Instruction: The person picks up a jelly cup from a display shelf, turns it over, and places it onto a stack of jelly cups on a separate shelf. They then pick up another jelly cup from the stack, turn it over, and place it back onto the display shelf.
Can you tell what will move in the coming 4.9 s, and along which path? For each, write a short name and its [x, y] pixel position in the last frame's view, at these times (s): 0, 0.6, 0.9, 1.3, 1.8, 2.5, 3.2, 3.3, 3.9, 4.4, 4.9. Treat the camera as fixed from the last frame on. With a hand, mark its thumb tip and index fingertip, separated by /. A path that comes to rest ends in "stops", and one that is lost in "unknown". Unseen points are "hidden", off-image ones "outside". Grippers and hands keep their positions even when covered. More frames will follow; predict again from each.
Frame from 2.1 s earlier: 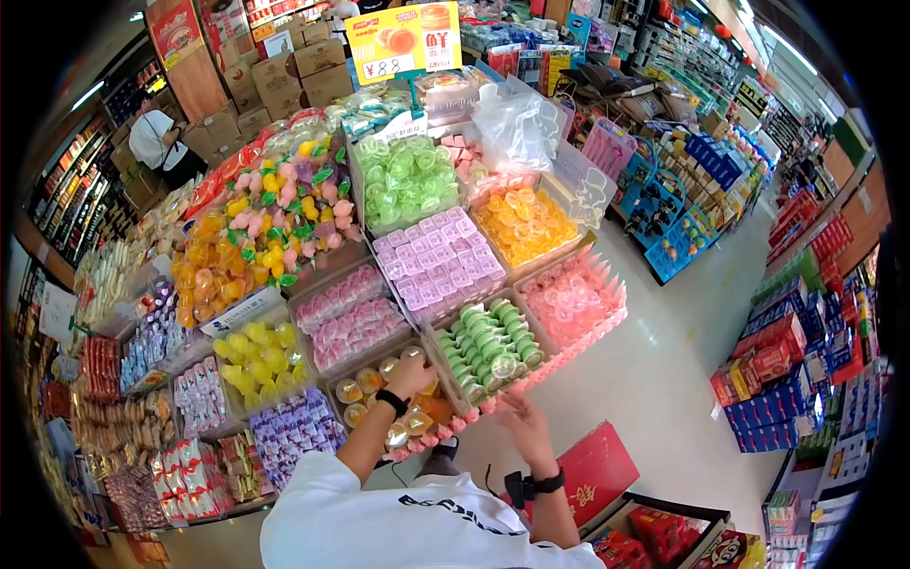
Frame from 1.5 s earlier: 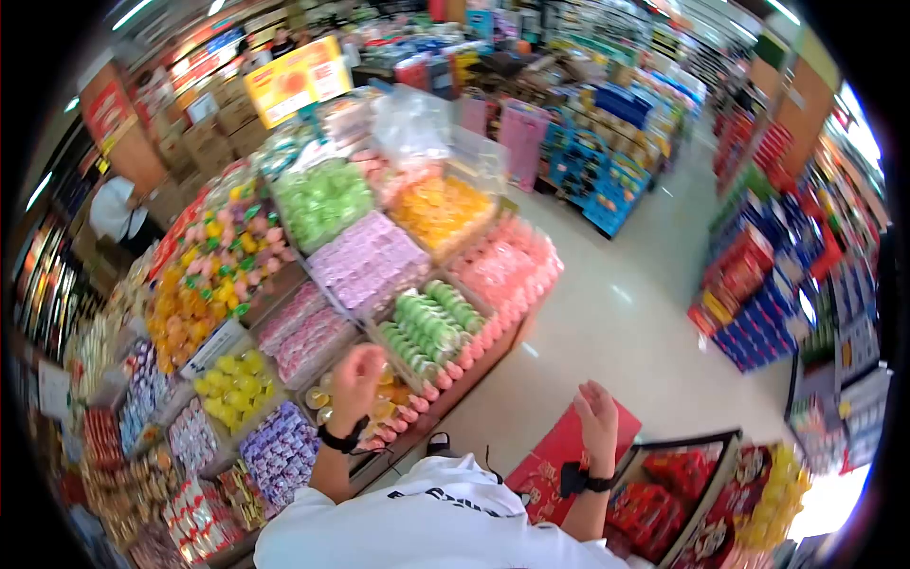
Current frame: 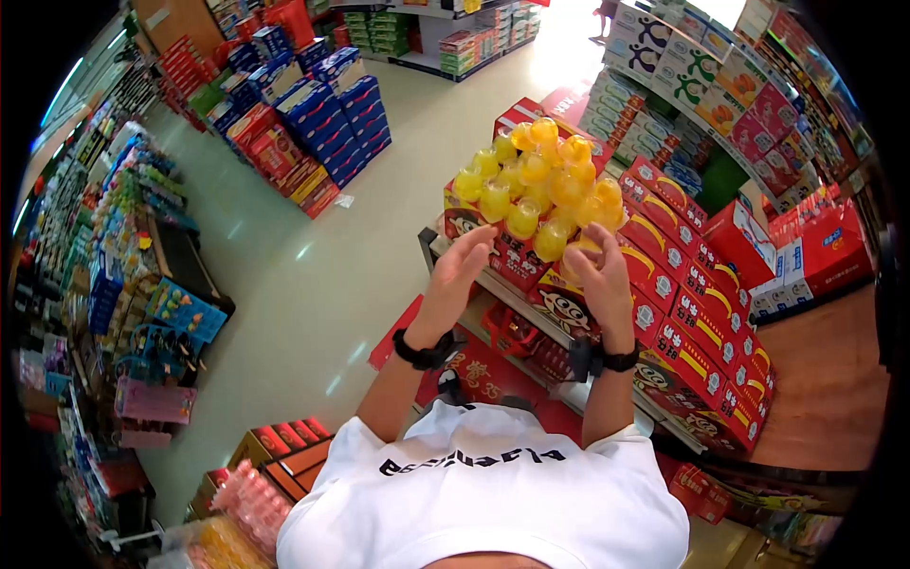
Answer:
orange jelly cup: [574, 151] [578, 144] [577, 146] [579, 143] [417, 346] outside outside outside outside outside hidden
left hand: [481, 241]/[493, 225] [577, 128]/[563, 137] [588, 143]/[571, 140] [577, 159]/[573, 135] [412, 357]/[400, 349] outside outside outside outside outside outside
right hand: [569, 247]/[583, 228] [599, 139]/[602, 134] [590, 149]/[584, 135] [592, 154]/[584, 133] [459, 352]/[430, 311] outside outside outside outside outside outside

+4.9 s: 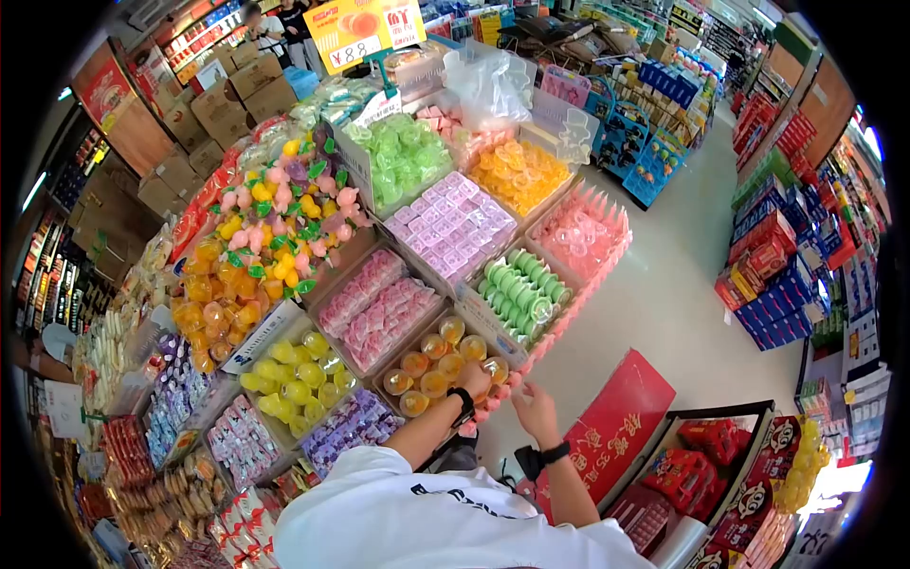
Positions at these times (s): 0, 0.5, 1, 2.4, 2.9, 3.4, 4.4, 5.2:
orange jelly cup: hidden hidden hidden [802, 495] [796, 468] [730, 460] [481, 487] [436, 387]
left hand: [492, 365]/[488, 367] [541, 382]/[534, 377] [696, 435]/[691, 427] [805, 493]/[802, 489] [794, 472]/[808, 458] [733, 466]/[740, 444] [487, 493]/[463, 478] [430, 392]/[422, 392]
right hand: [513, 392]/[526, 378] [612, 432]/[622, 416] [730, 464]/[740, 456] [802, 492]/[802, 500] [797, 469]/[798, 464] [742, 457]/[738, 450] [496, 476]/[494, 469] [446, 381]/[444, 375]

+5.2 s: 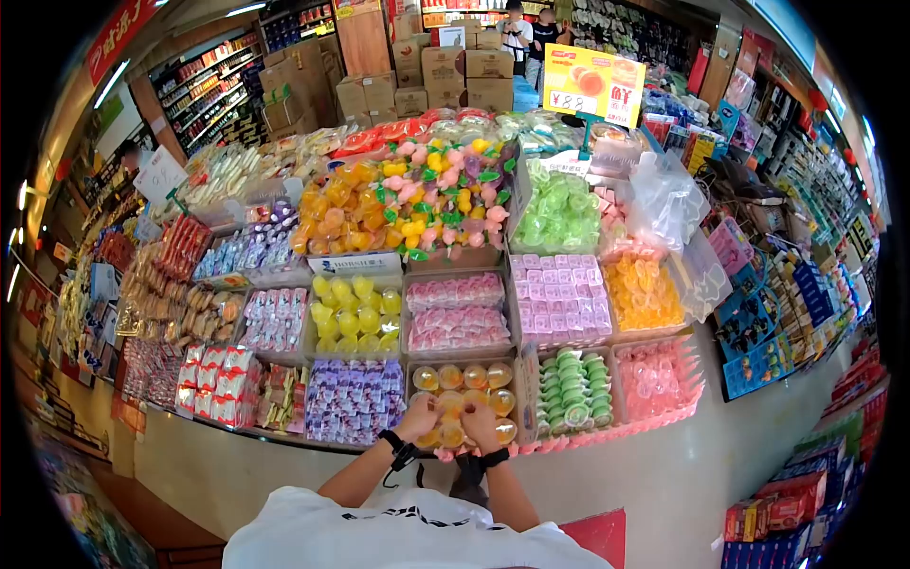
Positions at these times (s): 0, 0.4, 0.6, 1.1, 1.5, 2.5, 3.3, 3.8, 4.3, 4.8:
left hand: [443, 404]/[437, 400] [441, 385]/[441, 387] [434, 385]/[433, 384] [430, 389]/[429, 384] [423, 387]/[425, 388] [438, 378]/[441, 371] [455, 434]/[455, 414] outside outside unknown
right hand: [461, 407]/[464, 403] [457, 397]/[457, 391] [454, 395]/[455, 390] [447, 393]/[448, 391] [453, 407]/[453, 404] [449, 380]/[452, 378] [527, 514]/[546, 507] outside unknown

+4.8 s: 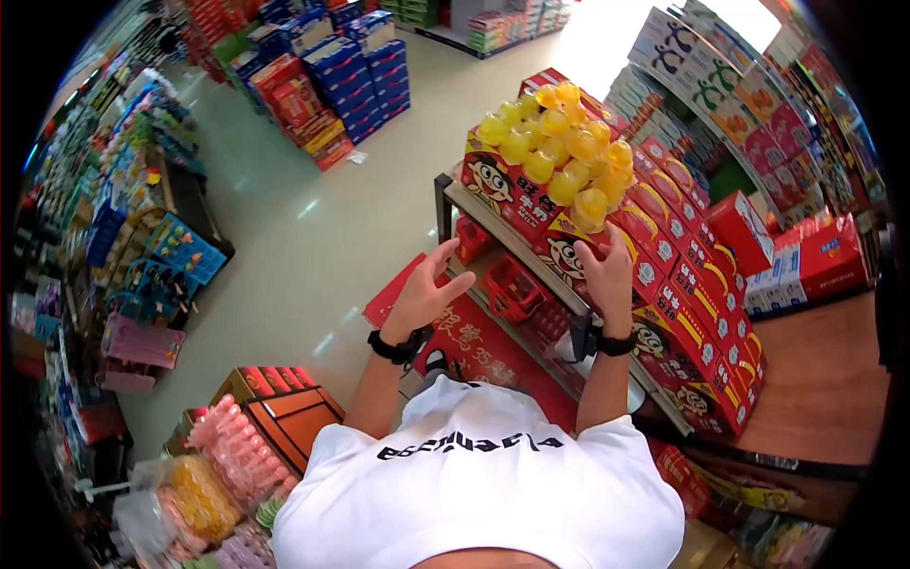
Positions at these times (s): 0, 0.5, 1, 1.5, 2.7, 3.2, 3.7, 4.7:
orange jelly cup: [580, 144] [580, 144] [583, 142] [588, 148] outside outside outside outside
left hand: [471, 274]/[455, 240] [576, 203]/[562, 168] [593, 146]/[574, 134] [594, 161]/[579, 148] outside outside outside outside
right hand: [579, 242]/[606, 222] [606, 196]/[623, 186] [589, 155]/[596, 140] [590, 157]/[595, 137] outside outside outside outside

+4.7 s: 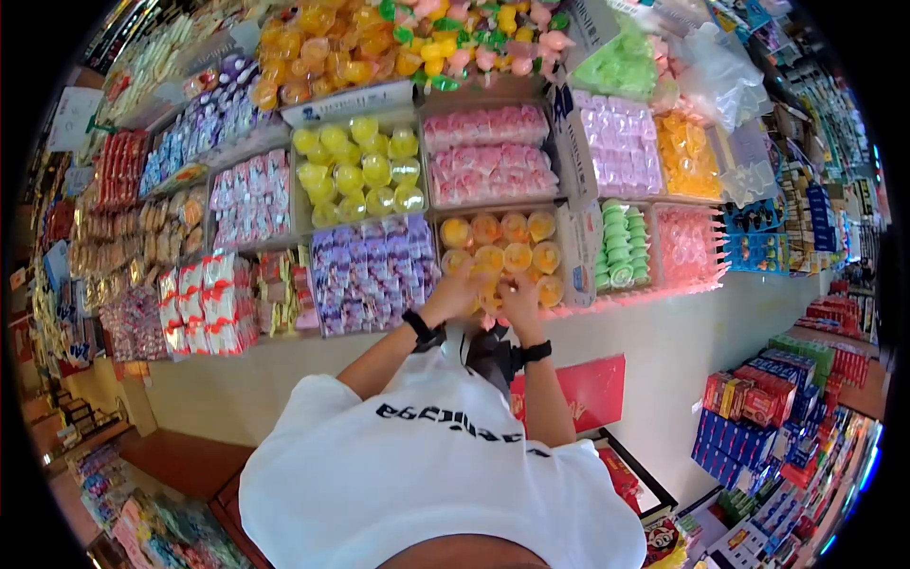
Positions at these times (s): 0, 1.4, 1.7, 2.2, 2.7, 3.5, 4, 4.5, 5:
left hand: [486, 275]/[477, 258] [488, 236]/[486, 210] [501, 266]/[500, 246] [471, 320]/[480, 306] [485, 323]/[493, 323] [561, 390]/[572, 389] [512, 440]/[560, 435] [474, 376]/[500, 370] [432, 344]/[444, 361]
right hand: [500, 281]/[498, 275] [499, 237]/[509, 224] [520, 298]/[531, 281] [502, 317]/[523, 285] [552, 367]/[582, 338] [641, 473]/[646, 467] [637, 511]/[635, 515] [649, 496]/[631, 486] [655, 459]/[667, 440]

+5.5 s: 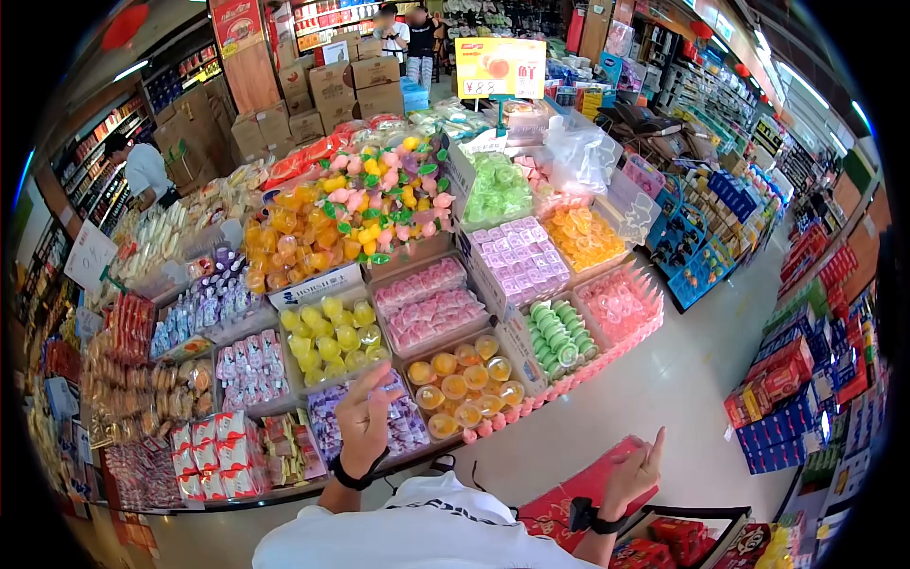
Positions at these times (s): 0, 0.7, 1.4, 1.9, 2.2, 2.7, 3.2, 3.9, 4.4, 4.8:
left hand: [382, 390]/[397, 383] [359, 412]/[360, 387] [349, 403]/[329, 377] [431, 404]/[437, 409] [544, 498]/[544, 483] [641, 559]/[665, 543] outside [736, 522]/[748, 524] [758, 503]/[763, 505] [790, 527]/[794, 526]
right hand: [644, 442]/[659, 424] [651, 450]/[669, 431] [652, 464]/[660, 444] [600, 444]/[606, 420] [557, 498]/[561, 476] outside/[615, 561] outside [743, 512]/[745, 505] [783, 481]/[785, 474] [801, 532]/[802, 535]

